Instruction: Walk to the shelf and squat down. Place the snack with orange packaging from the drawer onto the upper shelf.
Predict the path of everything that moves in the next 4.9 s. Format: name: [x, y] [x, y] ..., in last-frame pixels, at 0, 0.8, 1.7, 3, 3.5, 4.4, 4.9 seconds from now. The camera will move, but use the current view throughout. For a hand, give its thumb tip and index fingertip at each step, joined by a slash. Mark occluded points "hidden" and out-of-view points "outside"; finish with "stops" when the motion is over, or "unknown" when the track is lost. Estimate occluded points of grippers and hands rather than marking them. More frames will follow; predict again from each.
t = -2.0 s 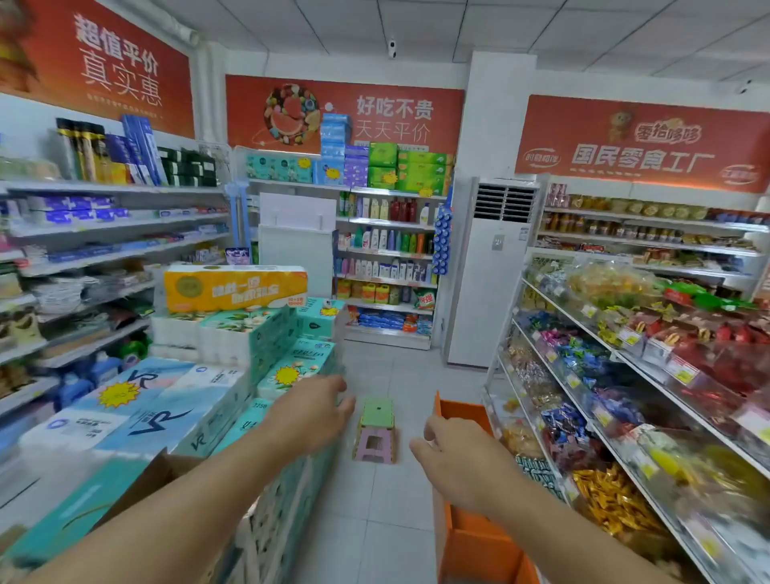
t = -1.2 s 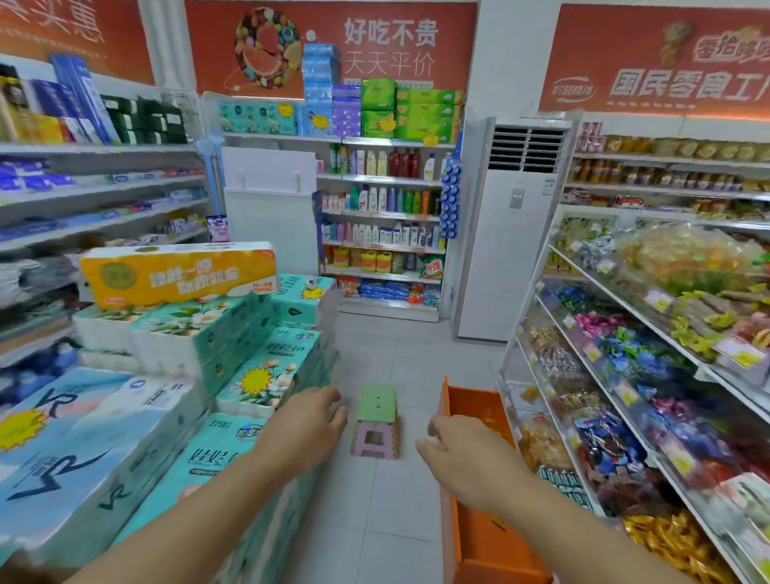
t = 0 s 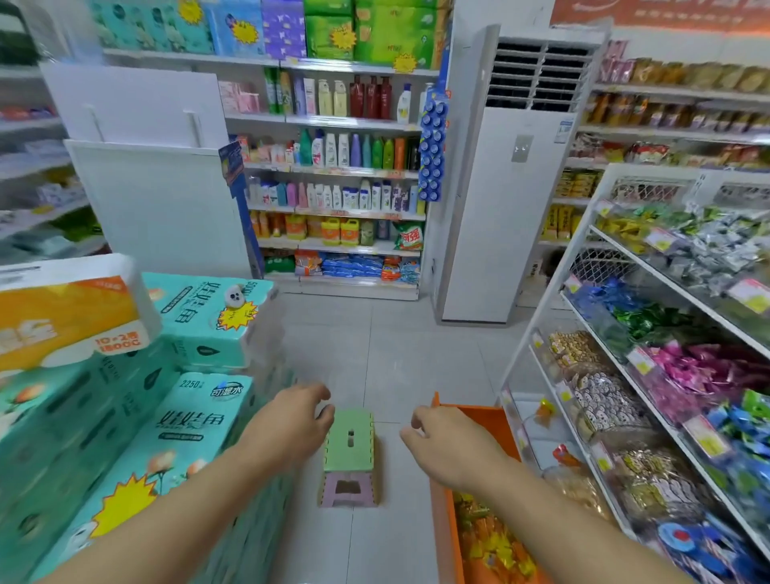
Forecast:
left hand: [333, 400]/[329, 390] [407, 297]/[407, 298] [510, 308]/[515, 312] [472, 432]/[480, 434] [457, 403]/[460, 403] [465, 461]/[490, 466] [481, 449]/[488, 455]
right hand: [405, 423]/[416, 430] [441, 311]/[448, 322] [532, 322]/[535, 334] [468, 437]/[479, 443] [455, 433]/[463, 439] [469, 481]/[496, 473] [481, 472]/[484, 471]

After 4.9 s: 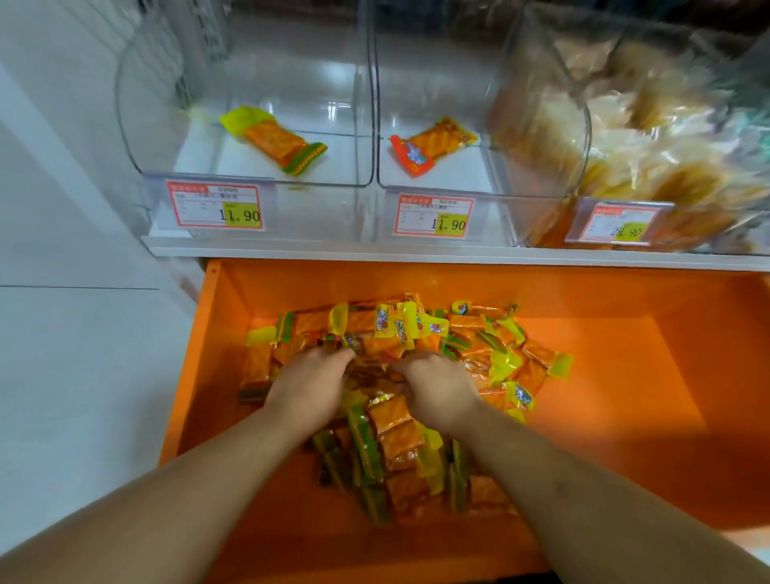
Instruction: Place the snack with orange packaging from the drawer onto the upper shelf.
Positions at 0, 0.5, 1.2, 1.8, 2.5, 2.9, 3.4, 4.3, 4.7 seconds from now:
orange snack packet with yellow and green ends: [274, 141] [274, 141] [274, 141] [274, 141] [274, 141] [274, 141] [266, 116] [246, 52] outside
small stack of orange snack packets: hidden [453, 303] hidden hidden hidden hidden [136, 37] [99, 63] [99, 63]
left hand: [342, 371]/[356, 353] [411, 333]/[402, 287] [381, 240]/[378, 220] [380, 206]/[368, 178] [382, 275]/[369, 212] [362, 182]/[336, 145] [121, 111]/outside [142, 114]/outside [175, 30]/outside
right hand: [404, 386]/[395, 375] [445, 309]/[456, 306] [524, 189]/[520, 235] [413, 230]/[412, 162] [436, 157]/[429, 173] [379, 173]/[433, 211] [223, 102]/[240, 98] [259, 55]/[280, 95] outside/[208, 43]

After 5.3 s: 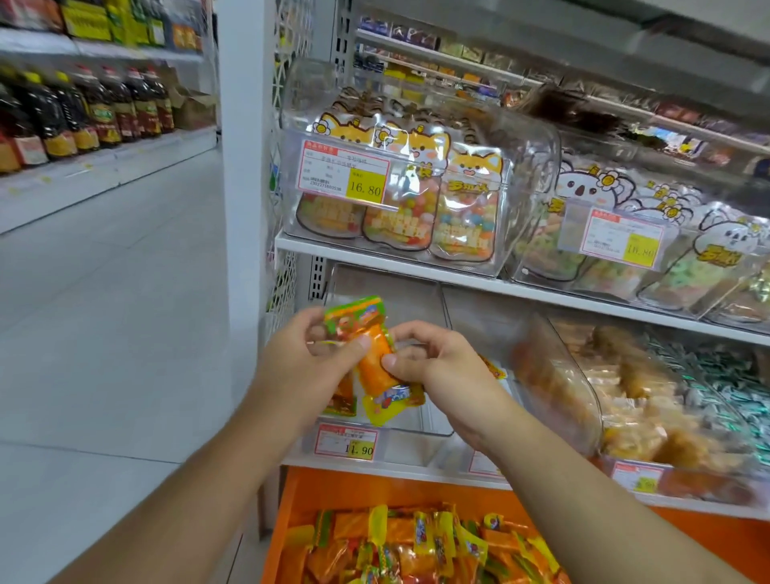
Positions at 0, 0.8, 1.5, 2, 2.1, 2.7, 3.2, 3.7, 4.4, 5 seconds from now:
orange snack packet with yellow and green ends: [374, 360] [384, 369] [376, 378] [371, 386] [369, 387] [371, 371] [373, 356] [374, 358] [383, 362] [383, 362]
small stack of orange snack packets: [342, 393] [342, 393] [337, 378] [337, 363] [340, 358] [344, 349] stops
left hand: [368, 338]/[348, 311] [326, 363]/[329, 316] [328, 373]/[331, 317] [325, 378]/[335, 321] [324, 378]/[332, 318] [320, 382]/[332, 321] [322, 383]/[332, 322] [343, 387]/[343, 322] outside [351, 554]/[366, 516]
right hand: [383, 362]/[381, 349] [389, 368]/[395, 370] [335, 410]/[339, 365] [334, 393]/[329, 340] [334, 386]/[331, 334] [385, 390]/[381, 370] [374, 376]/[377, 350] [377, 369]/[373, 342] outside/[481, 575] [410, 574]/[410, 524]

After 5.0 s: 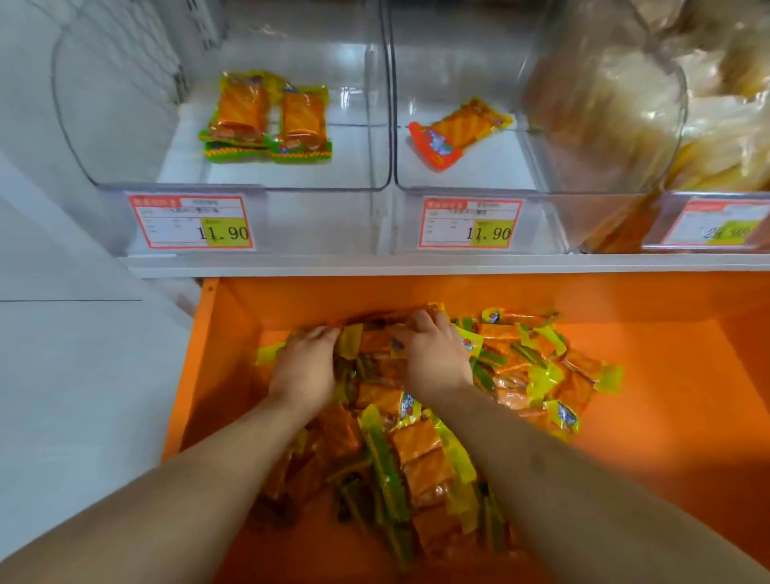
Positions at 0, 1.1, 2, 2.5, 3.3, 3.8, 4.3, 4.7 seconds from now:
small stack of orange snack packets: hidden [451, 335] [418, 272] [256, 98] [340, 113] stops
left hand: [322, 361]/[339, 325] [496, 479]/[426, 295] [466, 319]/[402, 161] [256, 104]/[214, 50] [362, 121]/[322, 121] [342, 180]/[319, 107] [333, 175]/[319, 83] [337, 152]/[338, 75]
right hand: [389, 372]/[389, 328] [649, 294]/[617, 141] [471, 184]/[500, 204] [396, 142]/[385, 28] [407, 154]/[365, 9] [412, 160]/[371, 1] [422, 166]/[373, 1] [421, 163]/outside

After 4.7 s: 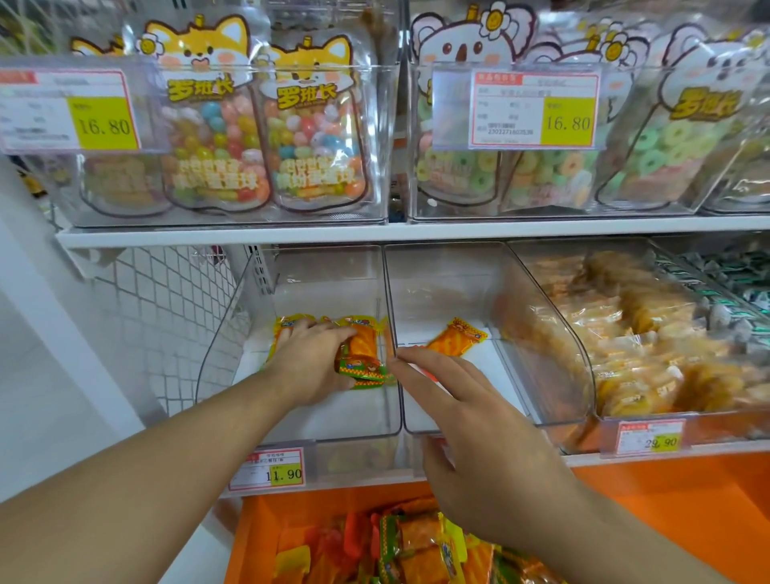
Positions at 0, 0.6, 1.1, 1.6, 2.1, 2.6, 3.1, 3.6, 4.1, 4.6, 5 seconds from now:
small stack of orange snack packets: hidden hidden hidden hidden hidden hidden hidden outside outside [428, 534] [427, 546]
left hand: [360, 379]/[359, 324] [335, 385]/[331, 332] [356, 385]/[349, 341] [369, 371]/[357, 325] outside/[403, 559] outside outside [358, 583]/outside outside/[350, 573] [352, 483]/[385, 480] [374, 549]/[408, 541]
right hand: [423, 428]/[387, 347] [424, 431]/[386, 348] [427, 435]/[383, 354] [433, 446]/[390, 360] outside/[469, 583] outside/[424, 536] outside/[446, 572] outside outside [481, 518]/[492, 524] [476, 515]/[484, 507]

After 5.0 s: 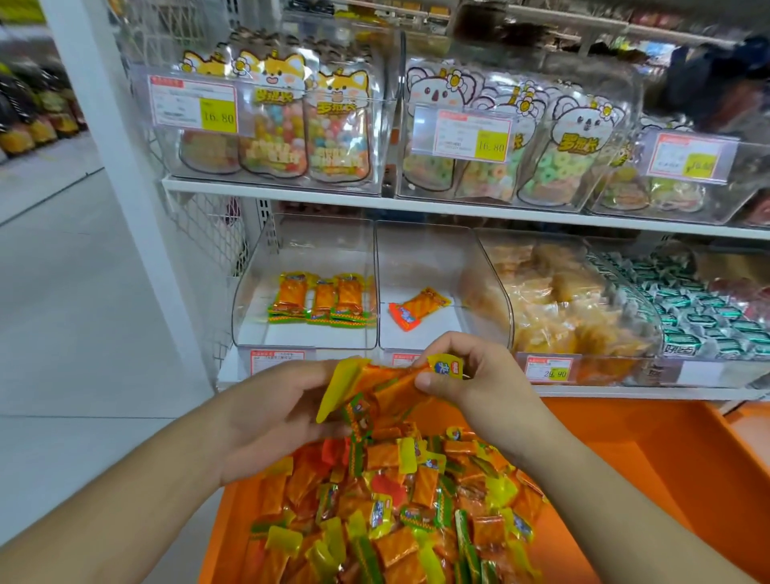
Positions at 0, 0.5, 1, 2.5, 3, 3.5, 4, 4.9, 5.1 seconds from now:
small stack of orange snack packets: [385, 388] [383, 404] [394, 368] [395, 402] [388, 409] [353, 379] [287, 314] [285, 326] [292, 323]
left hand: [355, 378]/[374, 389] [351, 409]/[352, 390] [379, 393]/[370, 358] [393, 435]/[406, 391] [386, 416]/[389, 366] [358, 388]/[355, 335] [244, 301]/[248, 264] stops
right hand: [416, 375]/[421, 371] [452, 372]/[455, 368] [412, 368]/[426, 378] [410, 372]/[414, 361] [398, 378]/[405, 382] [361, 365]/[366, 314] [290, 305]/[294, 291] [286, 319]/[291, 307] [293, 311]/[304, 292]

